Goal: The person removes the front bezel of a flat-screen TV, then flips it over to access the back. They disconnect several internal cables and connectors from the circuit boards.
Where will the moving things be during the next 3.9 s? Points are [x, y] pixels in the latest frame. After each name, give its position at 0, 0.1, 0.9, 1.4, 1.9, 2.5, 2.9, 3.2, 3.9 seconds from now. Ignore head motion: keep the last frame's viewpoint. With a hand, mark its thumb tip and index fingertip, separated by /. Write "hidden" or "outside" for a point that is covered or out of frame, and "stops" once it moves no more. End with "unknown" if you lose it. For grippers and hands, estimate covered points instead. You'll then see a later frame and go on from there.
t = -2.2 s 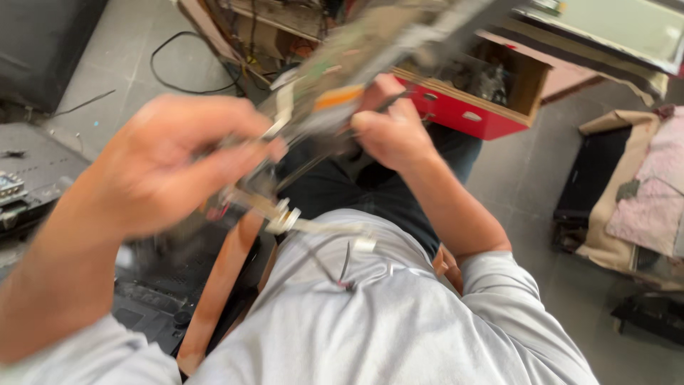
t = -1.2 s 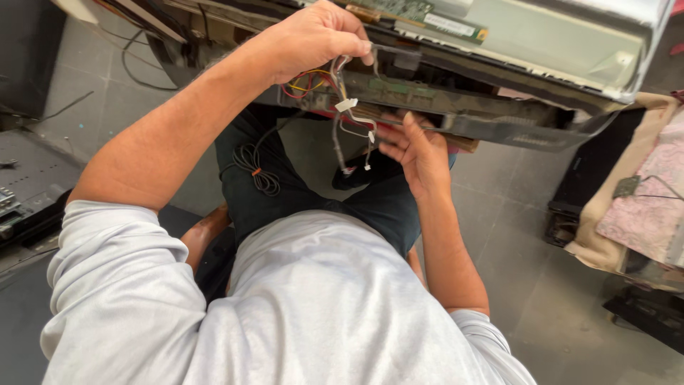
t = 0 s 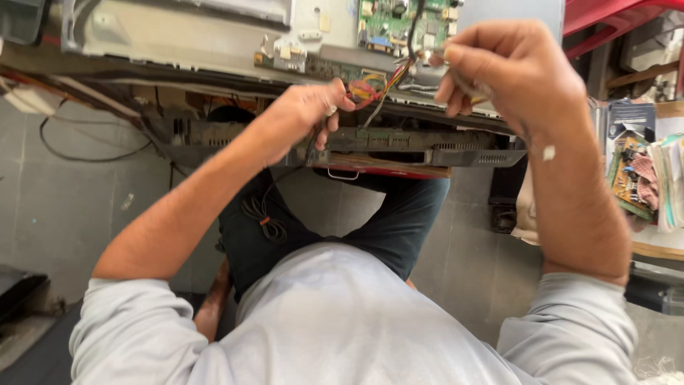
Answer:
multicolored wire harness with connectors: [398, 77] [399, 57] [387, 44] [354, 43] [334, 53] [328, 76] [332, 77] [336, 66] [345, 64]
left hand: [344, 97]/[350, 111] [353, 118]/[363, 120] outside outside outside [431, 12]/[429, 10] [441, 14]/[449, 6] [432, 4]/[422, 14] [437, 20]/[438, 12]
right hand: [453, 55]/[440, 61] [454, 26]/[443, 31] outside [392, 1]/[380, 3] outside [444, 15]/[443, 8] [450, 14]/[444, 10] [454, 12]/[453, 11] [463, 11]/[458, 8]

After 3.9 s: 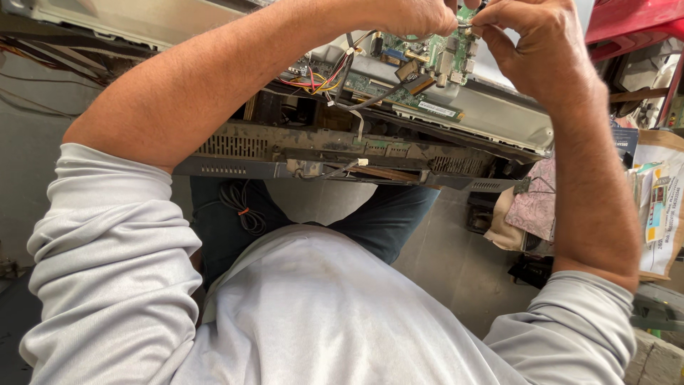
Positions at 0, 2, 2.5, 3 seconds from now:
right hand: [484, 30]/[480, 26] [415, 108]/[414, 101] [411, 130]/[409, 140] [395, 148]/[398, 156]

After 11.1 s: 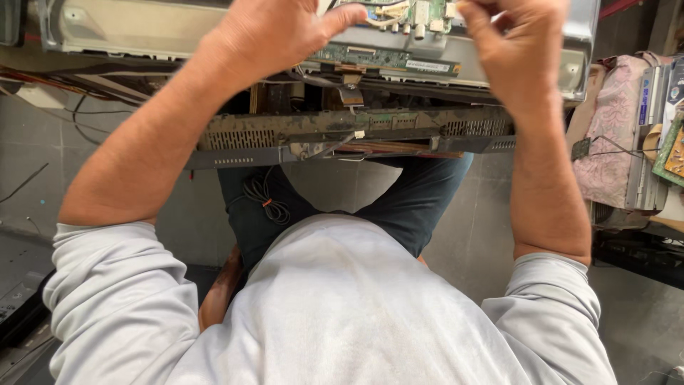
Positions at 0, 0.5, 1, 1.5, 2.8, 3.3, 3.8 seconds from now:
multicolored wire harness with connectors: [337, 64] [322, 69] [313, 61] [315, 59] [311, 52] [347, 36] [342, 34]
left hand: [358, 24]/[332, 9] [379, 0]/outside outside [370, 4]/outside [379, 4]/outside [387, 2]/outside [395, 10]/outside
right hand: [470, 7]/[466, 5] [406, 10]/outside [409, 8]/[409, 5] [409, 7]/[404, 5] [410, 3]/[400, 4] outside [407, 11]/outside

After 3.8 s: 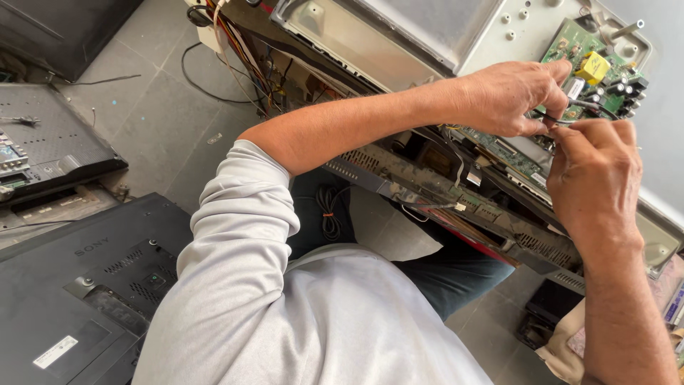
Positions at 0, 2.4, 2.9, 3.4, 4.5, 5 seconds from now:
multicolored wire harness with connectors: [481, 126] [481, 112] [481, 112] [481, 112] [468, 160] [466, 147]
right hand: [559, 145]/[554, 130] [569, 173]/[554, 142] [569, 174]/[555, 142] [567, 165]/[560, 140] [540, 167]/[555, 147] [577, 155]/[578, 155]

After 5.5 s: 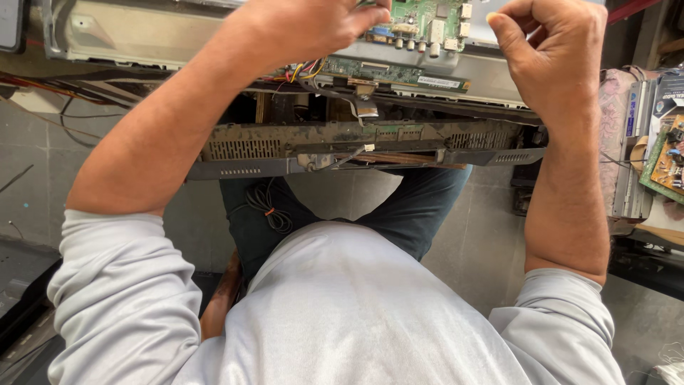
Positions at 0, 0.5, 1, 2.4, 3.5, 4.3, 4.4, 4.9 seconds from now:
multicolored wire harness with connectors: [318, 66] [331, 41] [331, 41] [317, 76] [345, 35] [348, 21] [348, 22] [348, 10]
left hand: [374, 22]/[367, 8] outside outside [302, 82]/[304, 75] [289, 21]/[299, 12] [365, 10]/outside [362, 10]/outside [354, 4]/outside
right hand: [502, 17]/[501, 24] [467, 55]/[469, 49] [466, 56]/[470, 50] [363, 133]/[360, 120] [354, 34]/[361, 27] [364, 8]/[381, 4] [363, 9]/[379, 5] [368, 8]/[380, 1]

